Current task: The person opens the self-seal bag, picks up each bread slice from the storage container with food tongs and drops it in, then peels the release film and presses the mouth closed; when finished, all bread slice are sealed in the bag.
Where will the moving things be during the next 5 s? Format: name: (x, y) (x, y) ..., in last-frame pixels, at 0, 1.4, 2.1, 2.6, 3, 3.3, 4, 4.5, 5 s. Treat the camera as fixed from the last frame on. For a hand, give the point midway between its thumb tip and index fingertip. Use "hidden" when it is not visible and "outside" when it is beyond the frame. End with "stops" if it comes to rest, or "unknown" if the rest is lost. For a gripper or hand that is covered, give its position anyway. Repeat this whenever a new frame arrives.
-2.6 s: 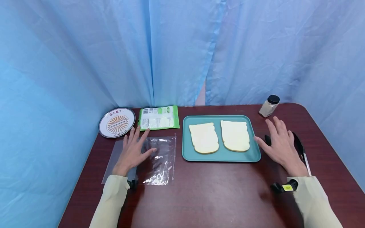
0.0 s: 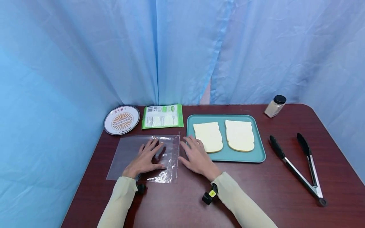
right hand: (182, 148) (176, 157) (176, 157) (174, 157) (173, 157) (173, 156) (174, 158) (172, 158) (171, 161)

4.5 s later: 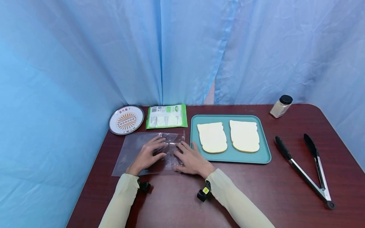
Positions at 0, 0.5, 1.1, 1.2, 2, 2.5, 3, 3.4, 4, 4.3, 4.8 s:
right hand: (176, 158) (175, 161) (174, 161) (174, 161) (173, 159) (180, 156) (204, 156) (235, 154) (298, 161) (316, 169) (312, 167)

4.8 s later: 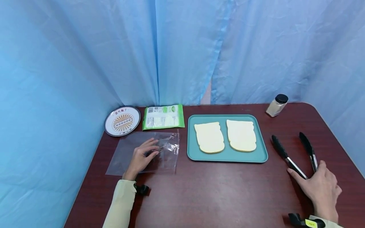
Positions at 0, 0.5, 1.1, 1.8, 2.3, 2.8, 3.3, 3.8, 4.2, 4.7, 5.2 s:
metal food tongs with black tips: (305, 168) (305, 169) (308, 168) (307, 167) (288, 165) (269, 168) (261, 171) (257, 171) (255, 170) (257, 169) (258, 168)
right hand: (308, 165) (307, 162) (309, 161) (309, 161) (291, 158) (272, 162) (263, 165) (260, 167) stops

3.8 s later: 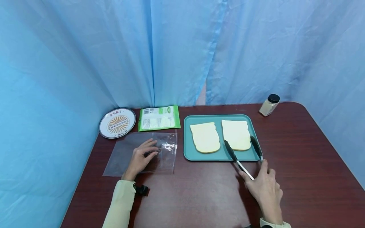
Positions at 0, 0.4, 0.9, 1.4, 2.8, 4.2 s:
metal food tongs with black tips: (253, 168) (251, 168) (252, 166) (254, 166) (261, 164) (230, 168)
white bread slice: (236, 135) (236, 135) (235, 134) (234, 131) (232, 132) (192, 150)
right hand: (255, 165) (253, 164) (253, 164) (254, 163) (263, 164) (234, 168)

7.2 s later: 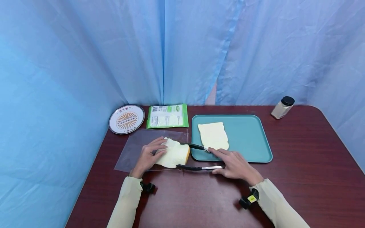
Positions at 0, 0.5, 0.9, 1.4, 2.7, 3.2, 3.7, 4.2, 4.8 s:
metal food tongs with black tips: (210, 160) (210, 158) (206, 158) (204, 157) (201, 157) (202, 157) (201, 157) stops
white bread slice: (172, 153) (173, 152) (170, 152) (168, 153) (165, 151) (167, 151) (166, 151) (165, 150) (163, 151)
right hand: (212, 160) (212, 158) (209, 158) (207, 158) (203, 156) (203, 156) (203, 157) (203, 157) (200, 157)

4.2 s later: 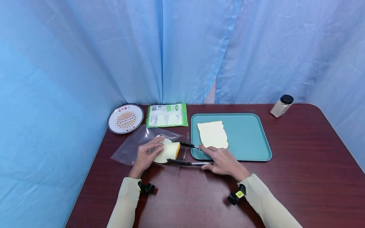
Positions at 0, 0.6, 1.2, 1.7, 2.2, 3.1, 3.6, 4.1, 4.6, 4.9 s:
metal food tongs with black tips: (200, 156) (198, 156) (197, 156) (195, 155) (193, 156) (194, 155) (192, 156) stops
white bread slice: (164, 149) (162, 150) (162, 149) (160, 148) (159, 149) stops
right hand: (202, 156) (199, 156) (199, 155) (197, 155) (196, 155) (196, 155) (194, 155) stops

